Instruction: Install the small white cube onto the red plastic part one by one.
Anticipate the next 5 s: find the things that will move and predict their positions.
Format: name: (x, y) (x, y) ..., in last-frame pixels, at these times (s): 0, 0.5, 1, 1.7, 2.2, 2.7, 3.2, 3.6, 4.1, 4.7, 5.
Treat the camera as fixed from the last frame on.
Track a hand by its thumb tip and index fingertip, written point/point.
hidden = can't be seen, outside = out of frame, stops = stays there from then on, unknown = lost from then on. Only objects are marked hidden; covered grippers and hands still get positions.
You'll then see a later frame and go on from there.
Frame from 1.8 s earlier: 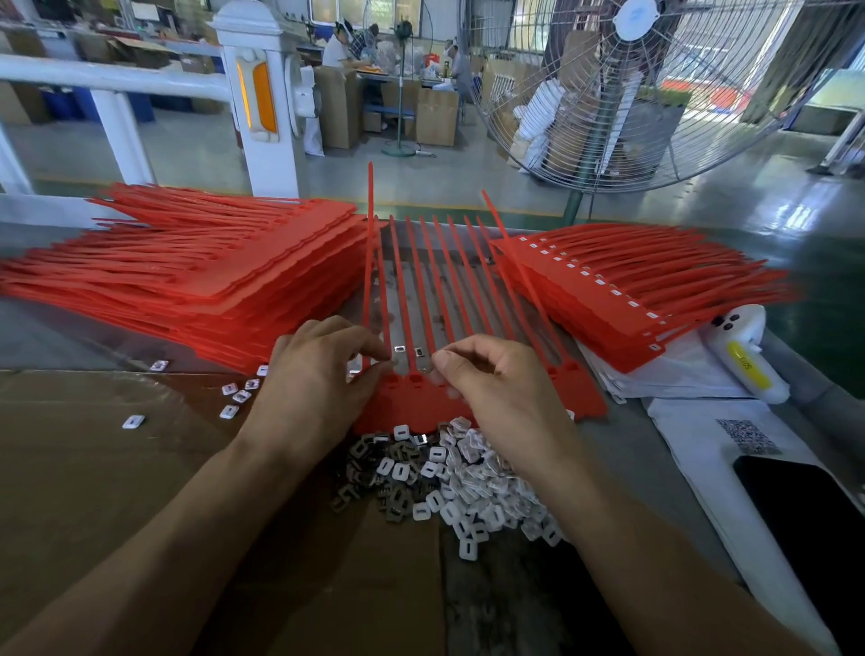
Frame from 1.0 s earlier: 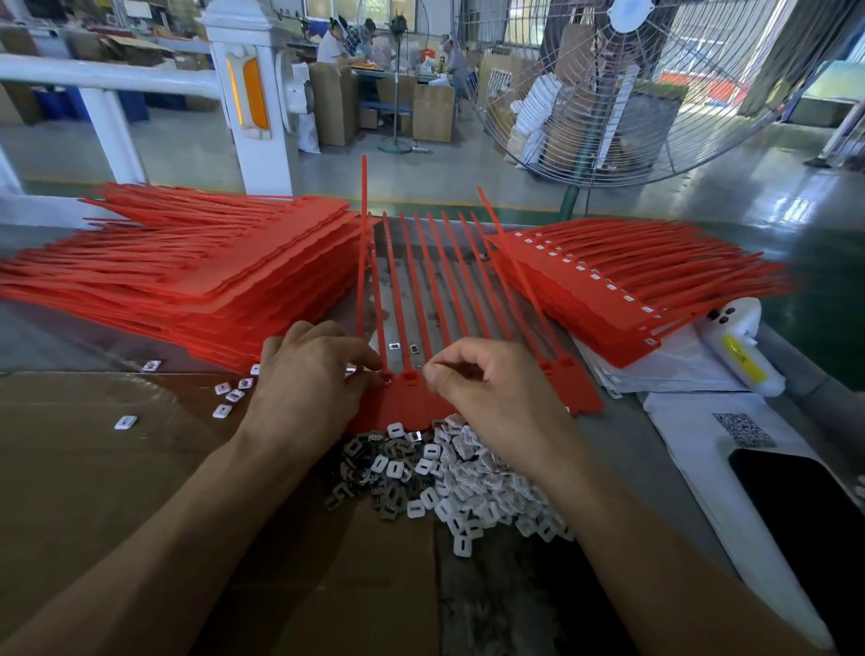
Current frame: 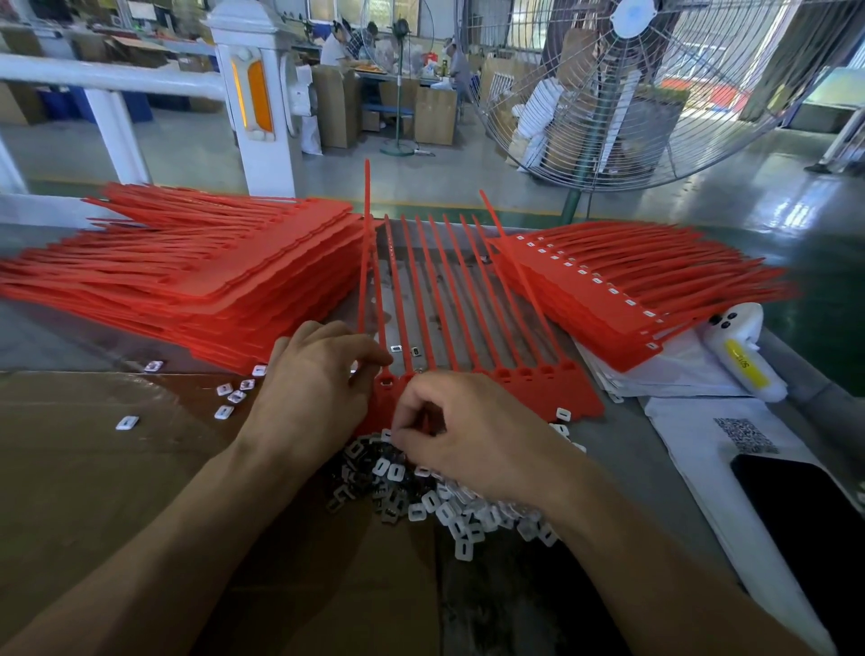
small metal clip: hidden (424, 366) (421, 360) hidden hidden (423, 360) (427, 359) hidden hidden hidden (414, 380)
left hand: (371, 365)/(390, 355) (429, 384)/(427, 365) (426, 373)/(419, 355) (431, 369)/(426, 352) (426, 417)/(418, 398) (425, 374)/(425, 358) (437, 371)/(432, 353) (433, 367)/(429, 351) (413, 372)/(413, 365) (385, 375)/(420, 371) (389, 372)/(415, 368)
right hand: (392, 432)/(398, 435) (434, 356)/(433, 354) (432, 352)/(426, 358) (433, 354)/(422, 358) (449, 348)/(448, 351) (437, 360)/(431, 347) (440, 350)/(433, 364) (451, 338)/(435, 361) (458, 350)/(450, 364) (450, 359)/(443, 372) (418, 413)/(415, 413)

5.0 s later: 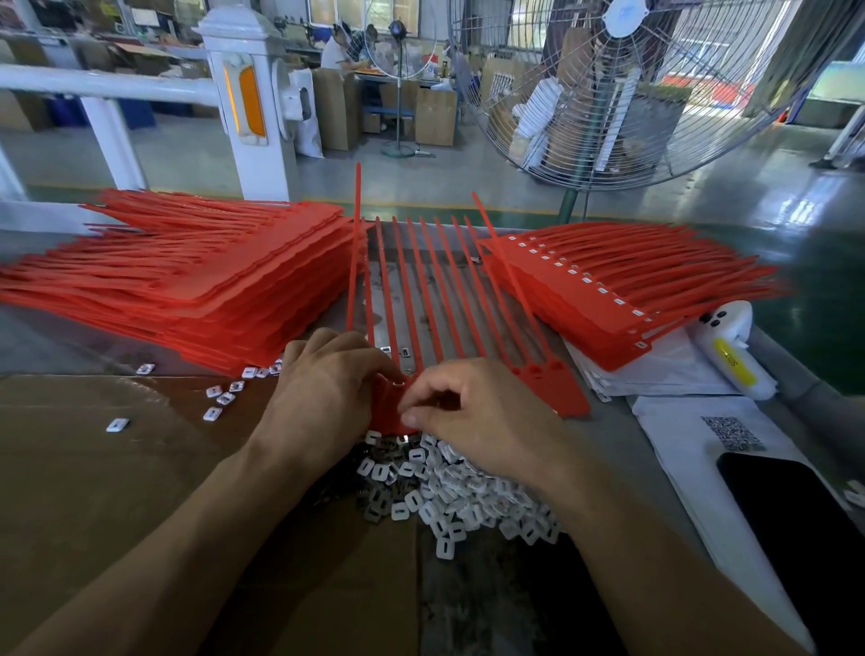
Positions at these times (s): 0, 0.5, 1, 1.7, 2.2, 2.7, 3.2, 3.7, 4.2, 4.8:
small metal clip: hidden hidden hidden hidden hidden (410, 365) (410, 356) (431, 364) (420, 378) hidden
left hand: (374, 373)/(401, 369) (369, 372)/(398, 367) (371, 372)/(400, 367) (370, 376)/(398, 369) (399, 368)/(409, 360) (418, 378)/(414, 361) (409, 361)/(417, 350) (370, 350)/(382, 337) (380, 377)/(375, 349) (383, 378)/(376, 354)
right hand: (402, 414)/(399, 413) (389, 447)/(387, 442) (387, 437)/(393, 431) (386, 436)/(386, 433) (424, 356)/(420, 350) (418, 354)/(413, 349) (414, 358)/(407, 344) (432, 364)/(430, 355) (422, 372)/(417, 365) (435, 372)/(417, 369)

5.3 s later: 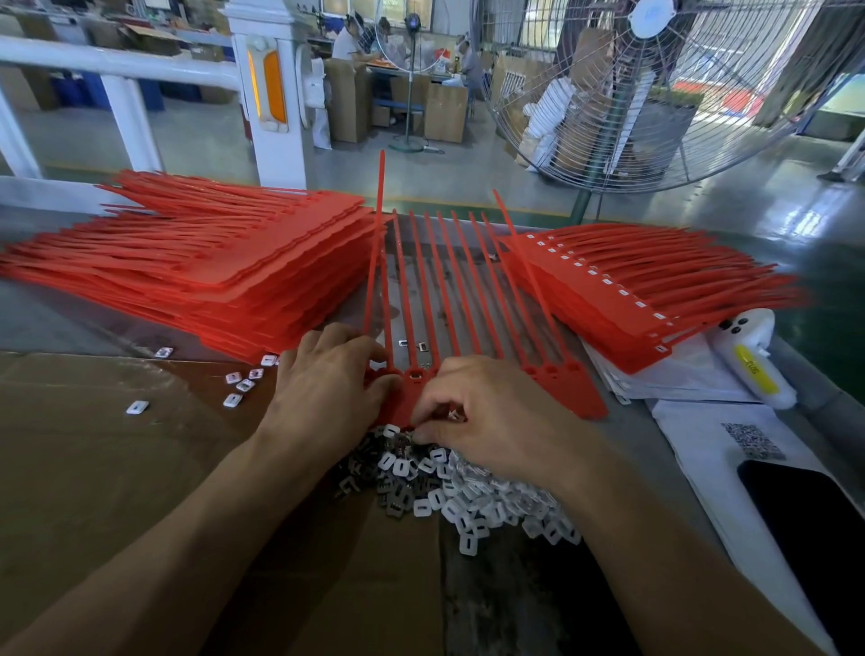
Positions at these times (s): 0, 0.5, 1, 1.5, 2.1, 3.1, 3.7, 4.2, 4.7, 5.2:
small metal clip: hidden hidden hidden hidden (411, 419) (468, 357) (461, 366) stops
right hand: (407, 433)/(406, 426) (417, 435)/(402, 431) (397, 445)/(408, 441) (405, 427)/(408, 427) (407, 427)/(392, 415) (471, 354)/(464, 362) (459, 358)/(461, 362) (482, 364)/(461, 361) (403, 442)/(401, 435) (407, 434)/(412, 438)

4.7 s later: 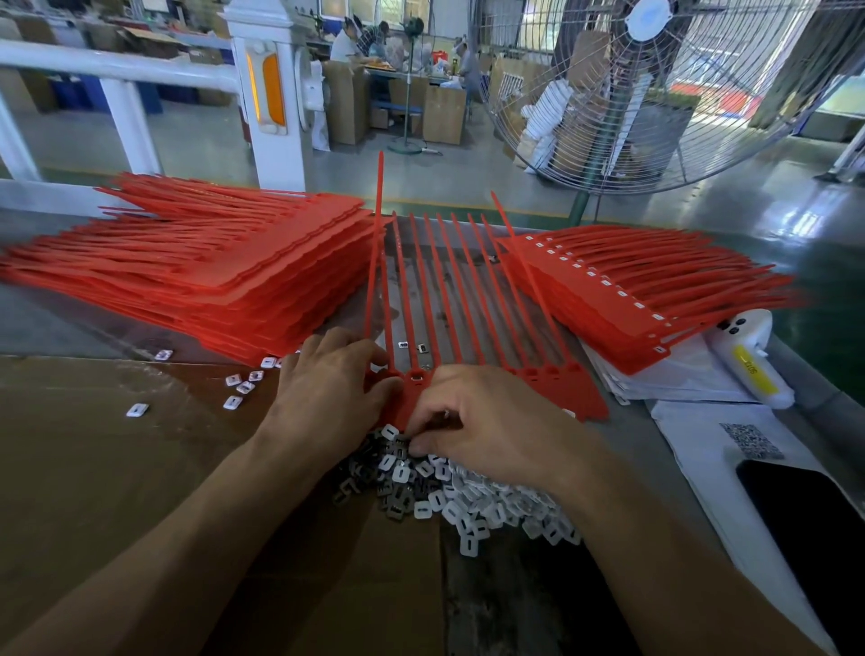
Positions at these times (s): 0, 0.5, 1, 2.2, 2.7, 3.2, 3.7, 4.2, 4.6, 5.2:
right hand: (404, 443)/(402, 437) (407, 435)/(413, 439) (471, 354)/(457, 348) (496, 358)/(488, 353) (490, 361)/(478, 357) (483, 364)/(474, 359) (498, 368)/(484, 363) (467, 379)/(461, 376) (432, 411)/(442, 407) (418, 432)/(418, 427)

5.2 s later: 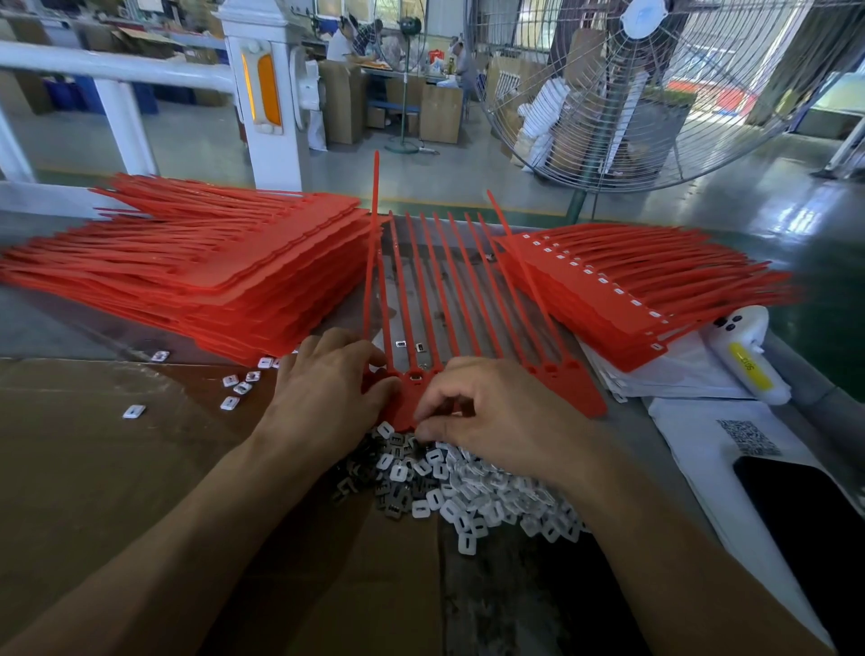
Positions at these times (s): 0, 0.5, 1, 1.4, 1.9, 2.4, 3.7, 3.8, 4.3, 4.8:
small metal clip: hidden hidden hidden (425, 393) (422, 395) (420, 397) (416, 388) (415, 389) (410, 389) (527, 361)
right hand: (414, 432)/(415, 427) (408, 443)/(411, 438) (413, 421)/(398, 415) (424, 396)/(425, 392) (414, 404)/(420, 399) (421, 407)/(407, 393) (418, 396)/(411, 384) (417, 399)/(410, 384) (415, 400)/(406, 386) (527, 366)/(526, 361)

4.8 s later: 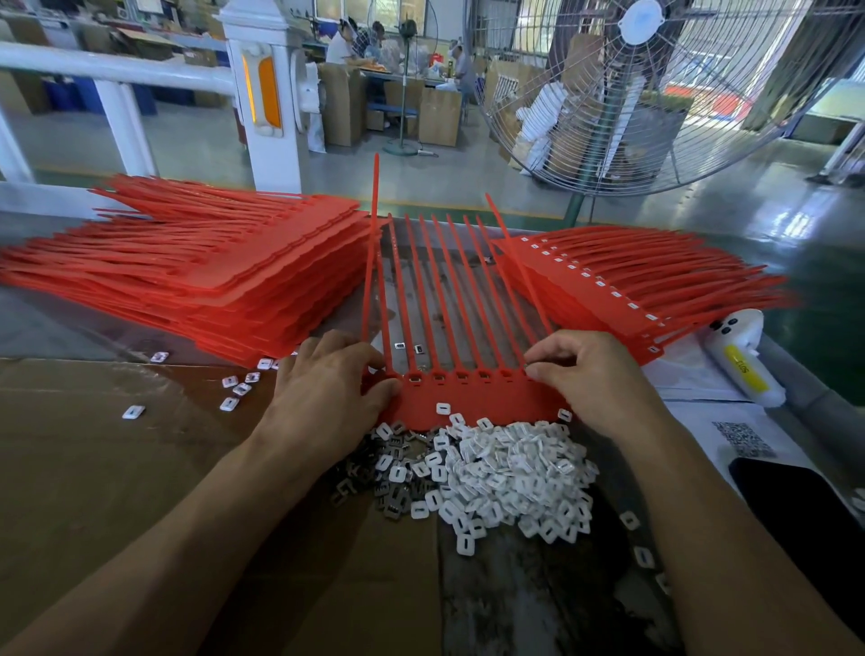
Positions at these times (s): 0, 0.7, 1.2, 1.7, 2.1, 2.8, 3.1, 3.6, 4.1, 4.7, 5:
small metal clip: (524, 363) (509, 366) (504, 370) hidden hidden hidden hidden (505, 371) stops
right hand: (525, 368)/(524, 363) (513, 369)/(500, 351) (517, 366)/(501, 365) (408, 436)/(422, 432) (405, 438)/(415, 436) (395, 423)/(398, 422) (469, 351)/(461, 341) (541, 341)/(536, 349) (530, 356)/(526, 372) (531, 354)/(532, 367) (537, 344)/(538, 353)

